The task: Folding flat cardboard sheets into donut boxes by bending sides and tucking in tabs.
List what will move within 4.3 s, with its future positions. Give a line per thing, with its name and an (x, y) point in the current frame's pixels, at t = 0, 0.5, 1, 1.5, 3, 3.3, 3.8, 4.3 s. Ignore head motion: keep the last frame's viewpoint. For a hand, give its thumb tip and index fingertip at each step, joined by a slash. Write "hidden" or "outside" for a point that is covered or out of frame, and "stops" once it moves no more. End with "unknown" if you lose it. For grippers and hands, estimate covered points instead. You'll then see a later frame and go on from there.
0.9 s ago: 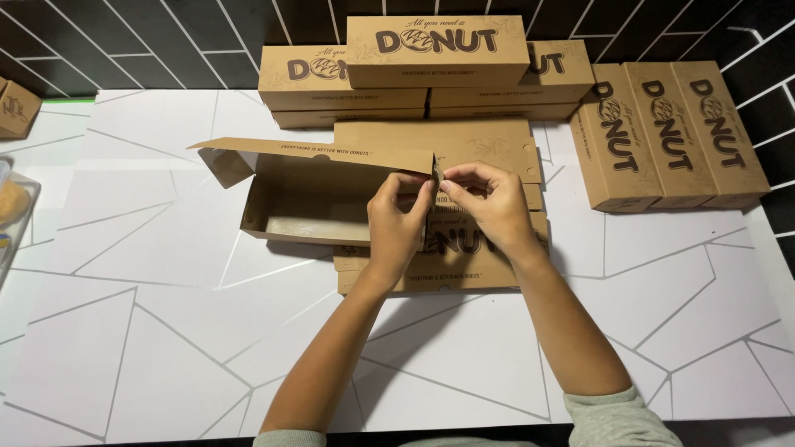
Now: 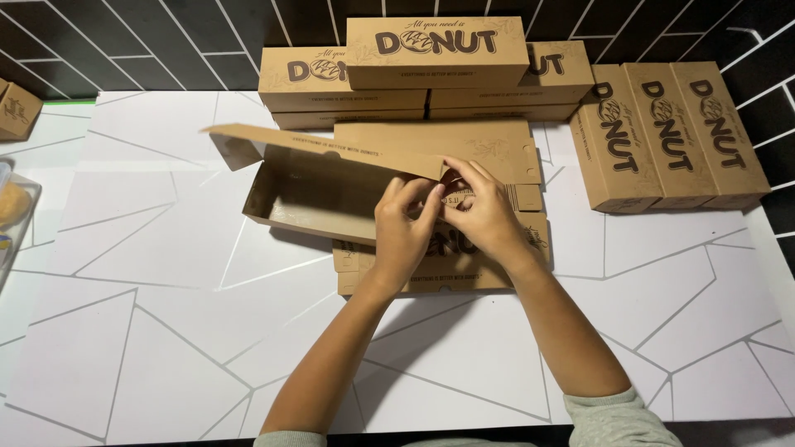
brown cardboard donut box: (338, 190) (459, 198) (459, 182) (514, 188) (505, 179) (501, 177) (500, 178) (496, 172)
left hand: (439, 188)/(434, 185) (387, 196)/(389, 192) (350, 178)/(351, 164) (406, 201)/(410, 191) (414, 195)/(405, 192) (408, 192)/(400, 191) stops
right hand: (439, 198)/(441, 161) (554, 152)/(550, 121) (545, 140)/(585, 134) (430, 219)/(441, 239) (430, 192)/(425, 183) (429, 196)/(423, 187) (427, 198)/(420, 185) (425, 200)/(417, 179)

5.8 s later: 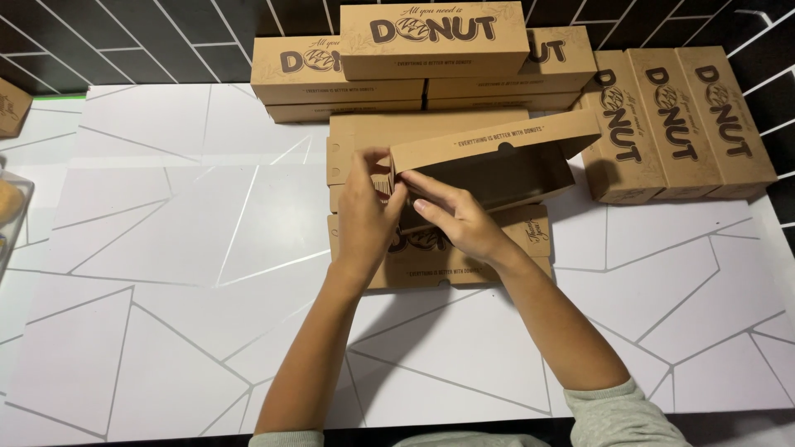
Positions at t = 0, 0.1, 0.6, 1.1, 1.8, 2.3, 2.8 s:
brown cardboard donut box: (489, 166) (487, 171) (436, 183) (444, 182) (445, 178) (448, 182) (442, 184)
left hand: (401, 183)/(385, 155) (393, 183)/(371, 138) (327, 165)/(321, 139) (341, 171)/(344, 139) (335, 163)/(343, 143) (383, 179)/(373, 159) (378, 183)/(352, 166)
right hand: (419, 205)/(406, 170) (413, 208)/(394, 173) (536, 180)/(560, 121) (553, 177)/(550, 141) (544, 166)/(532, 134) (540, 176)/(521, 164) (515, 202)/(521, 148)

